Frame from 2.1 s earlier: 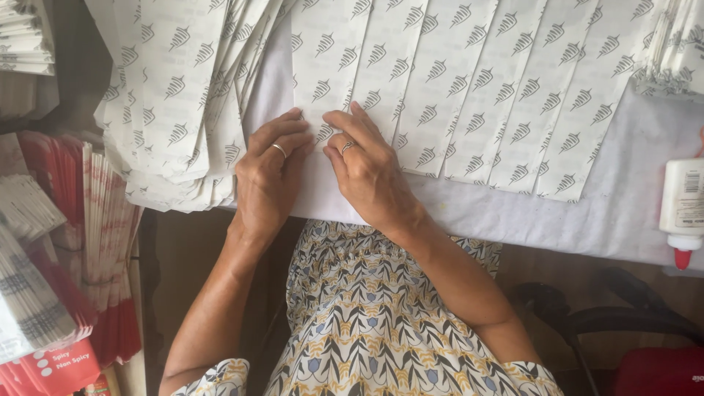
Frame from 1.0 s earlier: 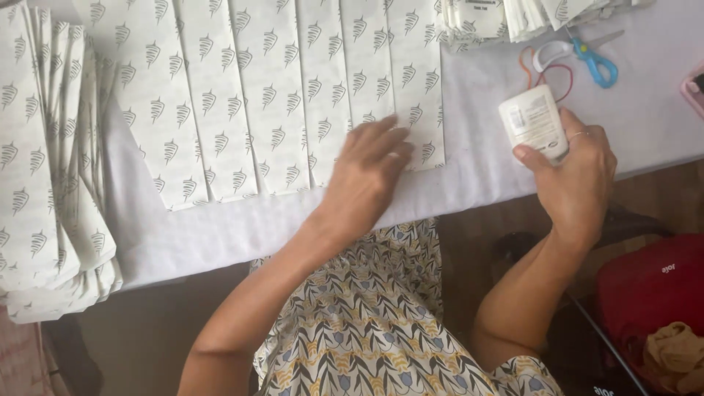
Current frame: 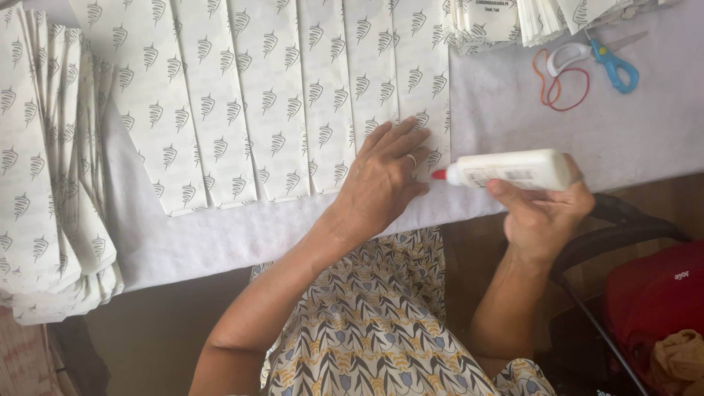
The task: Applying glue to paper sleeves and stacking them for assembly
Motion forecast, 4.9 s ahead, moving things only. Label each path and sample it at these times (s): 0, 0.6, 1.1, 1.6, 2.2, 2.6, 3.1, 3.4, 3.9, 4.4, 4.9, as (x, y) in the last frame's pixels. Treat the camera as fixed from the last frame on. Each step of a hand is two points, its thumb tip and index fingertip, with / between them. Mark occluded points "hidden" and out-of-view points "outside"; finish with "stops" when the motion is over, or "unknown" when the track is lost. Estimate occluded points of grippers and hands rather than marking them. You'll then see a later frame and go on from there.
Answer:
white glue bottle with red tip: (509, 171) (489, 171) (516, 168) (535, 166) (467, 167) (466, 165) (437, 169) (488, 169) (404, 171) (437, 169) (427, 167)
left hand: (423, 190)/(425, 155) (424, 188)/(423, 157) (421, 166)/(424, 153) (417, 154)/(421, 150) (377, 195)/(368, 180) (379, 187)/(375, 167) (367, 173)/(379, 161) (332, 167)/(345, 159) (331, 206)/(327, 177) (328, 183)/(329, 173) (311, 175)/(324, 173)
right hand: (492, 178)/(531, 168) (474, 179)/(509, 170) (502, 175)/(534, 169) (524, 172)/(550, 165) (452, 178)/(483, 158) (452, 178)/(487, 156) (428, 179)/(454, 161) (477, 176)/(502, 156) (393, 183)/(416, 154) (425, 181)/(452, 155) (418, 178)/(445, 151)

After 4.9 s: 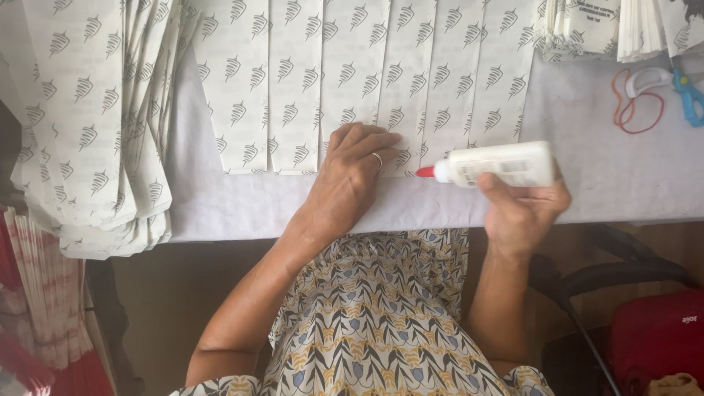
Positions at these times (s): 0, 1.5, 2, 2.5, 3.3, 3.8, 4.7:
white glue bottle with red tip: (495, 166) (407, 162) (388, 151) (334, 152) (384, 151) (287, 149) (255, 149)
left hand: (382, 154)/(395, 154) (332, 163)/(345, 159) (288, 166)/(289, 158) (287, 183)/(285, 161) (256, 160)/(277, 160) (232, 185)/(231, 157) (205, 163)/(227, 153)
right hand: (480, 176)/(515, 153) (397, 173)/(420, 143) (380, 164)/(403, 135) (328, 168)/(347, 139) (372, 163)/(395, 133) (278, 168)/(293, 136) (251, 170)/(265, 139)

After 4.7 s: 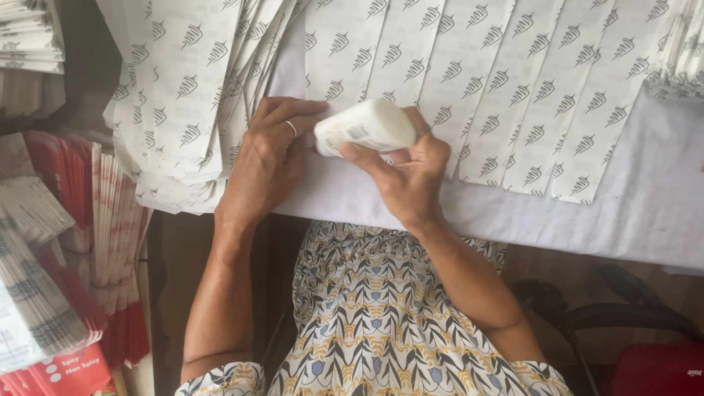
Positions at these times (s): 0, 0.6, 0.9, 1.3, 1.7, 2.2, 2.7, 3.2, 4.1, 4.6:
white glue bottle with red tip: (363, 129) (658, 183) outside stops
left hand: (302, 134)/(327, 128) (340, 129)/(355, 117) (556, 169)/(555, 151) (573, 192)/(589, 184) (567, 191)/(570, 189) (564, 180)/(559, 178) (565, 178)/(574, 176) (565, 179)/(574, 171) (570, 180)/(581, 173) (555, 191)/(577, 187)
right hand: (349, 150)/(373, 121) (671, 182)/(674, 171) outside (604, 198)/(609, 193) (607, 193)/(605, 192) (610, 181)/(627, 188) (612, 180)/(629, 180) (601, 175)/(632, 175) (610, 178)/(630, 175) (602, 180)/(621, 171)

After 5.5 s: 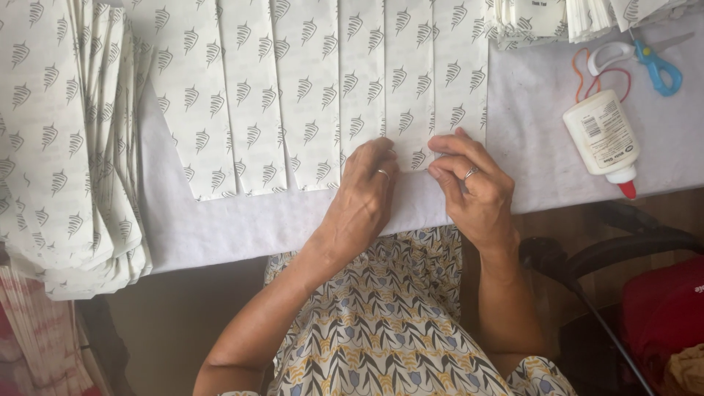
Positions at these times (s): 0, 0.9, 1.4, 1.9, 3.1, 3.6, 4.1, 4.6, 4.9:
left hand: (392, 170)/(391, 170) (404, 164)/(398, 160) (388, 168)/(397, 166) (339, 189)/(344, 180) (344, 178)/(340, 168) (354, 173)/(343, 157) (339, 181)/(342, 166) (294, 190)/(294, 185) (297, 193)/(296, 192)
right hand: (427, 163)/(431, 166) (427, 157)/(435, 159) (430, 153)/(433, 153) (373, 183)/(368, 175) (361, 170)/(378, 158) (375, 166)/(380, 161) (379, 167)/(378, 161) (323, 189)/(324, 183) (326, 188)/(328, 185)

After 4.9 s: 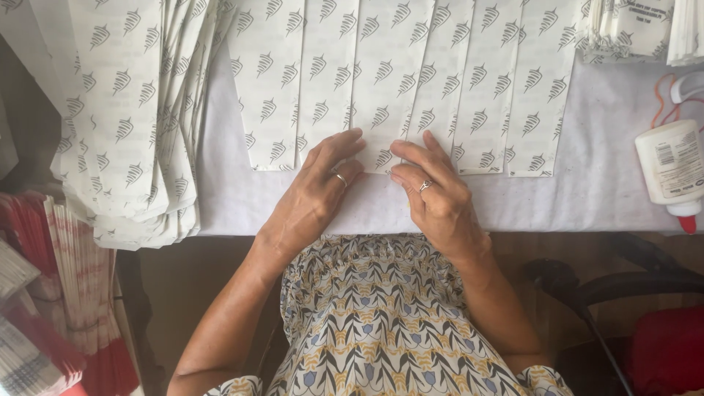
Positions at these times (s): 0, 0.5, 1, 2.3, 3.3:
left hand: (360, 175)/(357, 174) (363, 164)/(353, 160) (366, 157)/(358, 143) (302, 176)/(303, 172) (298, 163)/(292, 158)
right hand: (390, 174)/(393, 172) (387, 162)/(398, 166) (388, 159)/(390, 151) (334, 176)/(335, 172) (334, 159)/(333, 150)

